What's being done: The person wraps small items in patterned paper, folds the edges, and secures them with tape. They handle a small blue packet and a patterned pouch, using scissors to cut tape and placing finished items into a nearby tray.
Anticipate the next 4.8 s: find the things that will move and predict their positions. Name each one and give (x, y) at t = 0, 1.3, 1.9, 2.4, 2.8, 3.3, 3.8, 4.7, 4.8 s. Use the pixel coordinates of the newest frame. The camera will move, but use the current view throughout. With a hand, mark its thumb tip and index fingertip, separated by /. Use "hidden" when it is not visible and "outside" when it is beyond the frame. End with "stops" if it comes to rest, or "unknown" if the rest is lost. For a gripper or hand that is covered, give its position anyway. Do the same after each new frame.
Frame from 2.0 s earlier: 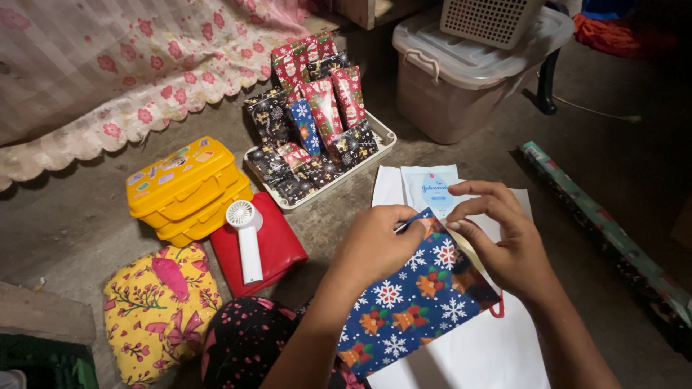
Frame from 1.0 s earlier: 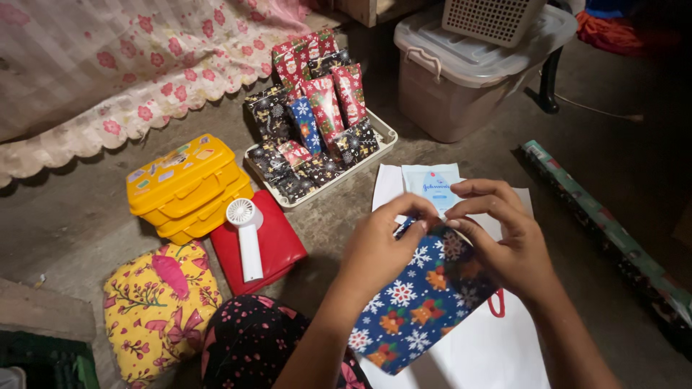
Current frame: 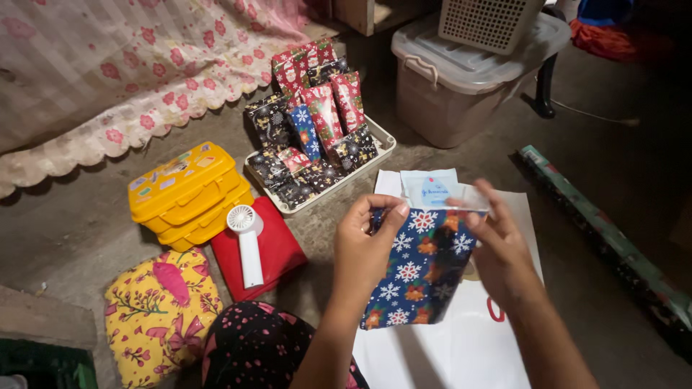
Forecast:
blue snowflake-patterned paper pouch: (416, 267) (421, 253) (436, 256) (427, 264) (425, 269) (420, 272) (420, 268) (387, 238) (391, 239)
roll of clear tape: (470, 270) (470, 270) (470, 270) (470, 270) (470, 270) (470, 270) (470, 270) (453, 244) (464, 239)
left hand: (402, 210)/(401, 211) (428, 212)/(419, 210) (425, 206)/(420, 208) (404, 201)/(398, 201) (386, 201)/(376, 194) (389, 208)/(360, 180) (406, 214)/(407, 216) (371, 201)/(372, 200) (372, 202)/(373, 201)
right hand: (477, 214)/(480, 184) (445, 212)/(448, 196) (462, 205)/(485, 158) (480, 212)/(482, 193) (479, 210)/(476, 206) (480, 212)/(487, 180) (476, 214)/(465, 216) (442, 231)/(436, 227) (461, 224)/(457, 216)

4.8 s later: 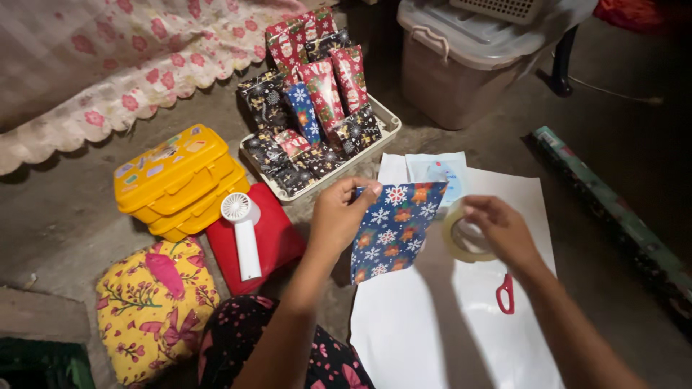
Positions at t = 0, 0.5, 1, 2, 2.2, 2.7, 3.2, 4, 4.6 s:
blue snowflake-patterned paper pouch: (395, 229) (402, 230) (429, 210) (409, 247) stops
roll of clear tape: (472, 229) (496, 224) stops
left hand: (375, 191)/(376, 190) (390, 196)/(391, 197) (409, 195)/(411, 182) (390, 304)/(397, 301) (395, 300)/(395, 296) (389, 296)/(386, 296) (385, 289)/(383, 290) stops
right hand: (468, 212)/(464, 204) (453, 215)/(456, 183) (471, 199)/(488, 168) (442, 302)/(436, 291) (443, 296)/(440, 280) (442, 299)/(440, 296) (438, 297)/(437, 292) stops

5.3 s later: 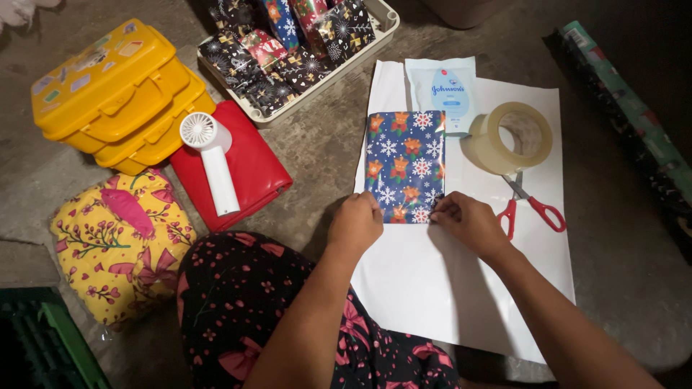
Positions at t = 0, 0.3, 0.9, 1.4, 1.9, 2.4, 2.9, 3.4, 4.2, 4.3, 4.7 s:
blue snowflake-patterned paper pouch: (405, 168) (406, 168) (409, 170) (407, 170) (409, 168) (417, 169) (417, 169) (413, 146) (415, 149) (417, 150) (407, 149)
left hand: (378, 209)/(373, 209) (377, 210)/(373, 209) (381, 214)/(365, 206) (404, 257)/(400, 220) (404, 249)/(390, 210) (418, 263)/(409, 220) (420, 260)/(404, 217) (423, 243)/(418, 203) (413, 245)/(396, 203) (413, 245)/(398, 205) (419, 256)/(406, 211)
right hand: (434, 219)/(439, 214) (436, 221)/(440, 212) (445, 218)/(453, 208) (418, 257)/(412, 229) (442, 255)/(438, 223) (421, 245)/(420, 212) (451, 240)/(448, 211) (431, 210)/(427, 188) (460, 219)/(459, 188) (461, 220)/(460, 190) (431, 240)/(418, 196)

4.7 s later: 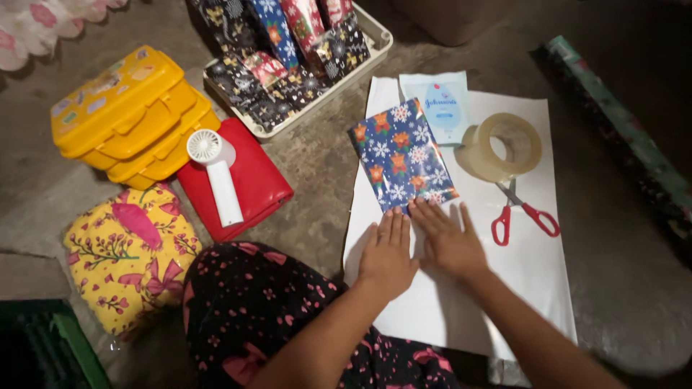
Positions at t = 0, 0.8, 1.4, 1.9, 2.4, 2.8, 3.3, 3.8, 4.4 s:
blue snowflake-patterned paper pouch: (403, 158) (420, 159) (382, 122) (383, 92) (379, 117) (353, 112) (342, 119) stops
light blue Johnson's packet: (437, 106) (437, 106) (437, 106) (437, 106) (439, 99) (433, 106) (441, 122) (457, 118) (452, 154)
left hand: (417, 261)/(403, 217) (394, 224)/(382, 205) (415, 182)/(386, 150) (369, 146)/(372, 137) (352, 150)/(330, 144) (341, 153)/(333, 143) (309, 141)/(313, 142) (354, 148)/(317, 134) (425, 118)/(423, 101)
right hand: (428, 245)/(414, 203) (472, 200)/(466, 181) (411, 187)/(412, 159) (443, 129)/(441, 113) (443, 119)/(476, 84) (427, 126)/(466, 102) (456, 136)/(483, 128) (477, 121)/(499, 98) (453, 160)/(444, 147)

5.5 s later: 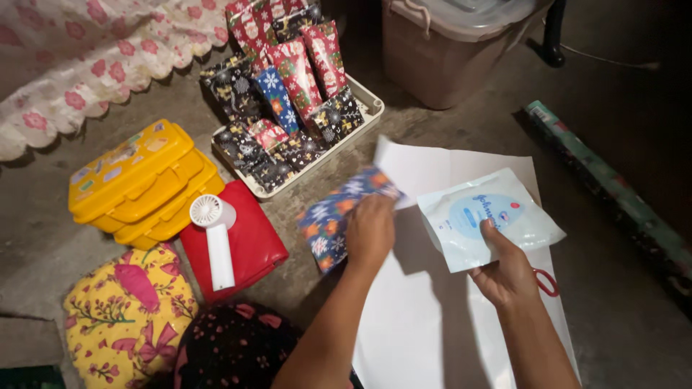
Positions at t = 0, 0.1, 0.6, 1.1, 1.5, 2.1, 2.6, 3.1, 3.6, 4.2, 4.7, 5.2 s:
blue snowflake-patterned paper pouch: (344, 216) (372, 216) (418, 211) (424, 209) (413, 202) (404, 215) (394, 212) (381, 209) (371, 204) (360, 201) (356, 204) (351, 206)
light blue Johnson's packet: (487, 218) (491, 226) (497, 249) (500, 248) (497, 248) (497, 249) (489, 244) (469, 252) (442, 268) (428, 258) (425, 257) (422, 254)
left hand: (389, 213)/(394, 203) (399, 247)/(411, 242) (412, 264)/(414, 218) (407, 263)/(409, 223) (414, 230)/(404, 227) (403, 227)/(399, 226) (398, 249)/(418, 237) (406, 258)/(401, 240) (381, 246)/(382, 233) (371, 248)/(372, 231) (370, 253)/(370, 235) (371, 254)/(367, 237)
right hand: (487, 223)/(481, 218) (491, 231)/(485, 219) (496, 254)/(495, 241) (498, 253)/(494, 241) (498, 252)/(495, 241) (488, 253)/(495, 237) (475, 253)/(487, 242) (461, 262)/(465, 249) (513, 251)/(458, 255) (441, 267)/(433, 264) (432, 263)/(424, 260) (390, 280)/(383, 246)

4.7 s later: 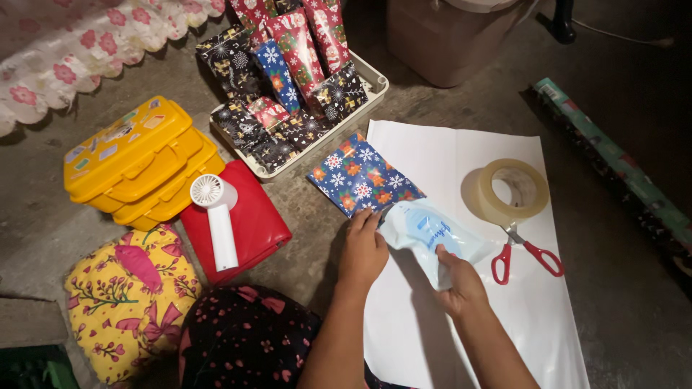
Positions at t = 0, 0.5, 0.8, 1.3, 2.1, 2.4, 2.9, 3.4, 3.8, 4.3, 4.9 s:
blue snowflake-patterned paper pouch: (365, 182) (362, 183) (358, 181) (358, 175) (343, 177) (345, 161) (346, 152) (337, 169) (351, 156) (379, 156) (387, 182)
light blue Johnson's packet: (432, 238) (432, 233) (437, 232) (425, 225) (412, 227) (404, 217) (397, 216) (399, 224) (398, 225) (426, 219) (445, 168)
left hand: (377, 233)/(377, 215) (378, 234)/(374, 217) (383, 239)/(377, 220) (380, 235)/(382, 219) (335, 204)/(321, 200) (344, 199)/(339, 189) (352, 200)/(349, 186) (322, 176)/(335, 171) (365, 185)/(366, 181) (398, 197)/(392, 183) (415, 196)/(384, 194)
right hand: (440, 243)/(431, 240) (397, 260)/(391, 225) (395, 253)/(391, 219) (426, 246)/(423, 223) (437, 234)/(462, 226) (440, 213)/(441, 220) (403, 220)/(409, 206) (407, 228)/(402, 221) (399, 229)/(394, 221) (417, 216)/(422, 201) (439, 173)/(442, 159)

